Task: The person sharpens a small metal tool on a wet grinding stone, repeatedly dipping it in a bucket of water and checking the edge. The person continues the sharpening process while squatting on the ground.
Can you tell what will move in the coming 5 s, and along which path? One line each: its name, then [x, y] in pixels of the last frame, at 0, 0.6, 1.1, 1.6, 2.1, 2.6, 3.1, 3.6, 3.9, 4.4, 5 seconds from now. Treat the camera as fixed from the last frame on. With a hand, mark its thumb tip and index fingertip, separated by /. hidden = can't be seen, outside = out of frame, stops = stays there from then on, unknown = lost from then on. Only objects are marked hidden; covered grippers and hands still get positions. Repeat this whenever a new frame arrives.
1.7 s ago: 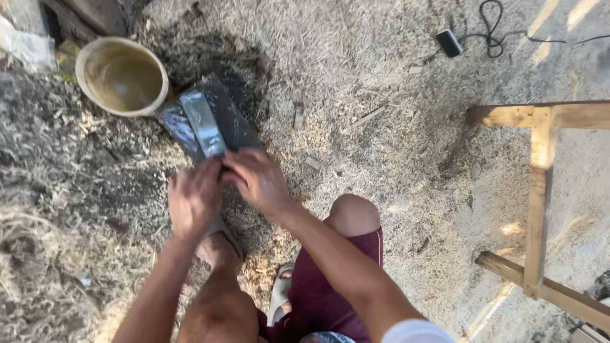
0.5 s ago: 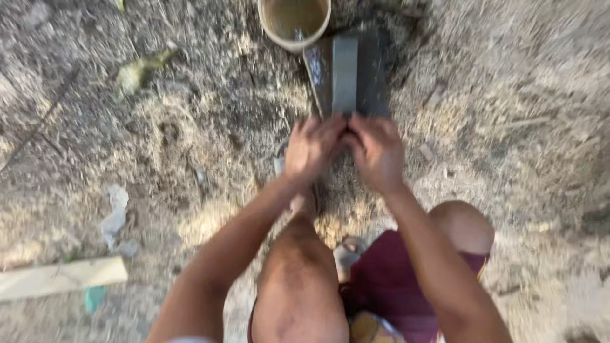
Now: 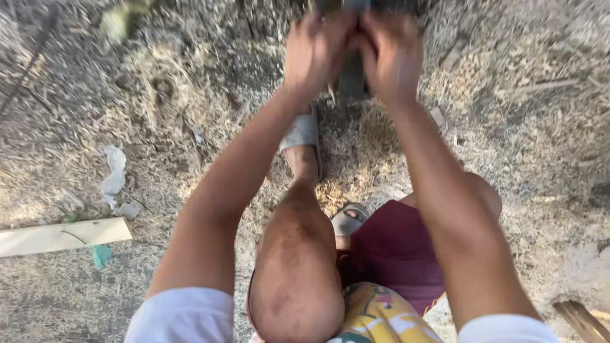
black metal planer blade holder: [355, 19] [353, 71] [354, 79] [337, 59] [329, 87] [328, 93] [326, 92] [326, 93] [309, 90] stops
left hand: [341, 57]/[349, 35] [345, 76]/[347, 55] [341, 71]/[352, 44] [314, 68]/[325, 67] [323, 105]/[315, 77] [323, 108]/[311, 85] [326, 111]/[314, 86] [319, 103]/[310, 81] [298, 90]/[305, 81] [278, 74]/[295, 85] [290, 82]/[304, 92]
right hand: [355, 56]/[357, 36] [355, 69]/[359, 47] [358, 67]/[362, 42] [347, 97]/[356, 77] [340, 94]/[338, 80] [359, 74]/[346, 89] [358, 70]/[343, 87] [352, 70]/[340, 87] [314, 101]/[318, 83] [306, 106]/[313, 85] [309, 105]/[316, 86]

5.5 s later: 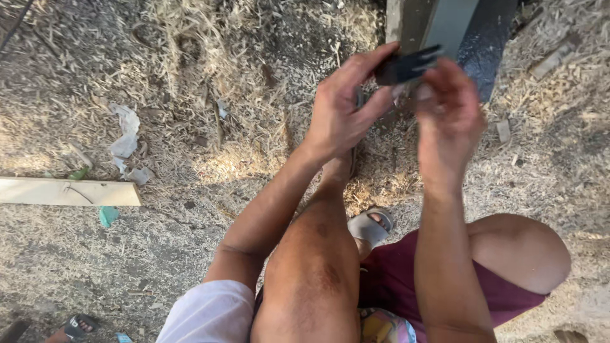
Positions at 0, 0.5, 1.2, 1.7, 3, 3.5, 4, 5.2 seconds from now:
black metal planer blade holder: [408, 66] [424, 100] [420, 83] [412, 119] [414, 121] [440, 43] outside [458, 14]
left hand: [397, 91]/[396, 47] [412, 104]/[427, 71] [381, 93]/[410, 68] [405, 104]/[417, 74] [412, 102]/[421, 74] [420, 68]/[433, 29] [427, 16]/outside [436, 52]/[446, 17]
right hand: [424, 86]/[438, 65] [427, 113]/[441, 91] [441, 103]/[447, 69] [434, 103]/[437, 86] [462, 98]/[455, 77] [450, 63]/[461, 33] [460, 10]/outside [464, 52]/[476, 18]

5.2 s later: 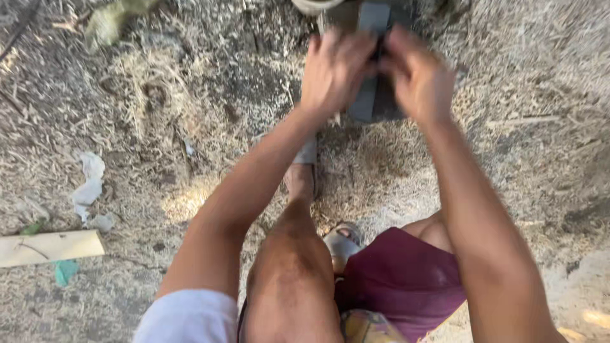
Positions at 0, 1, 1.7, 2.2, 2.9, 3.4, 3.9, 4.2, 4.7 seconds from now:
black metal planer blade holder: [379, 48] [365, 119] [369, 106] [354, 123] [378, 78] [370, 112] [385, 62] [375, 106] [374, 84]
left hand: [369, 76]/[371, 50] [359, 121]/[367, 96] [364, 101]/[372, 74] [355, 121]/[368, 91] [364, 85]/[379, 57] [367, 99]/[383, 71] [367, 73]/[386, 45] [361, 86]/[380, 59] [360, 90]/[374, 63]
right hand: [390, 74]/[392, 50] [361, 119]/[367, 94] [372, 102]/[370, 77] [356, 119]/[363, 95] [384, 78]/[395, 48] [377, 88]/[390, 58] [381, 69]/[393, 41] [376, 86]/[388, 57] [371, 87]/[380, 60]

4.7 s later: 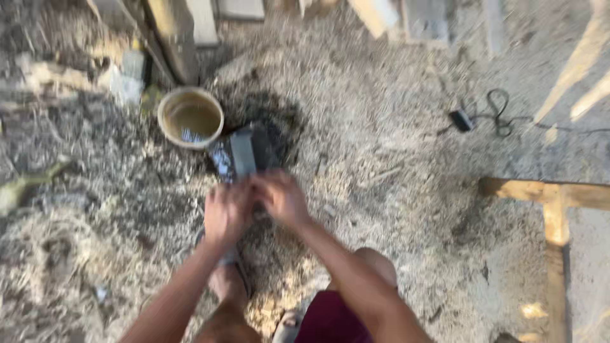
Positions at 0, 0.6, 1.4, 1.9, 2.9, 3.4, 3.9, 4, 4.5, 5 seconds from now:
black metal planer blade holder: [254, 189] [239, 160] [262, 163] [250, 209] [238, 173] [240, 159] [233, 154] [240, 156] [246, 223] [247, 216]
left hand: [247, 196]/[248, 176] [239, 191]/[238, 174] [260, 183]/[259, 176] [244, 214]/[242, 191] [233, 206]/[234, 184] [228, 184]/[226, 165] [227, 193]/[230, 171] [228, 191]/[231, 167] [228, 220]/[232, 194] [225, 219]/[230, 195]
right hand: [254, 191]/[251, 173] [246, 183]/[240, 165] [255, 179]/[254, 170] [248, 203]/[241, 186] [244, 191]/[238, 175] [242, 175]/[239, 154] [245, 165]/[240, 154] [254, 171]/[246, 155] [253, 209]/[245, 191] [255, 211]/[248, 194]

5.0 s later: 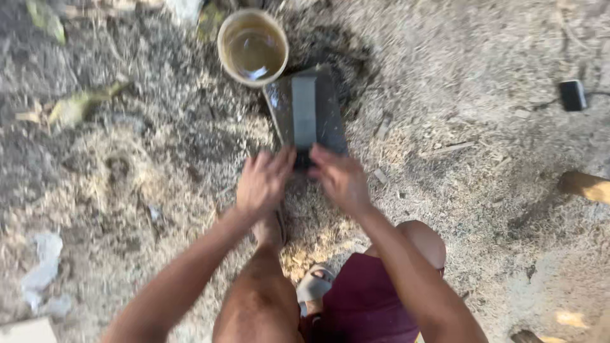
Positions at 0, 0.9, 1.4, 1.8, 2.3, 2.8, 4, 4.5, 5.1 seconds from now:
black metal planer blade holder: [302, 159] [288, 115] [301, 100] [311, 95] [314, 155] [314, 131] [306, 142] [323, 107] [317, 152]
left hand: [278, 155]/[290, 131] [265, 138]/[273, 114] [277, 136]/[284, 106] [280, 138]/[295, 110] [295, 136]/[309, 113] [292, 137]/[303, 118] [280, 144]/[292, 126] [309, 136]/[308, 119] [298, 141]/[303, 117]
right hand: [311, 156]/[310, 137] [300, 132]/[299, 114] [311, 125]/[309, 100] [322, 127]/[324, 105] [326, 145]/[331, 124] [322, 135]/[326, 119] [315, 148]/[318, 129] [335, 136]/[336, 121] [312, 145]/[316, 131]

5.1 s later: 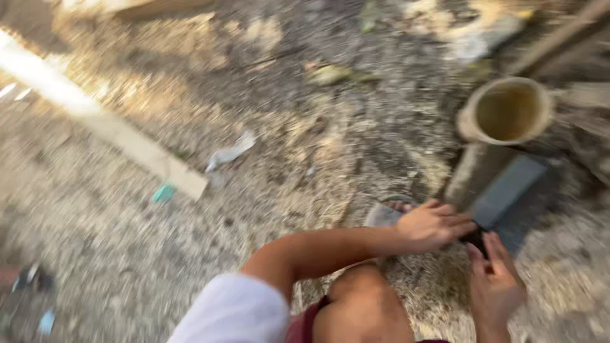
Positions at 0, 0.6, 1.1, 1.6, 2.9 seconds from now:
black metal planer blade holder: [476, 236] [511, 190] [485, 211] [473, 238] [496, 187]
left hand: [462, 215]/[484, 200] [484, 195]/[502, 183] [460, 209]/[482, 201] [460, 209]/[491, 205] [475, 202]/[494, 186]
right hand: [479, 227]/[490, 219] [506, 210]/[521, 201] [479, 230]/[492, 222] [491, 227]/[504, 216] [493, 210]/[509, 200]

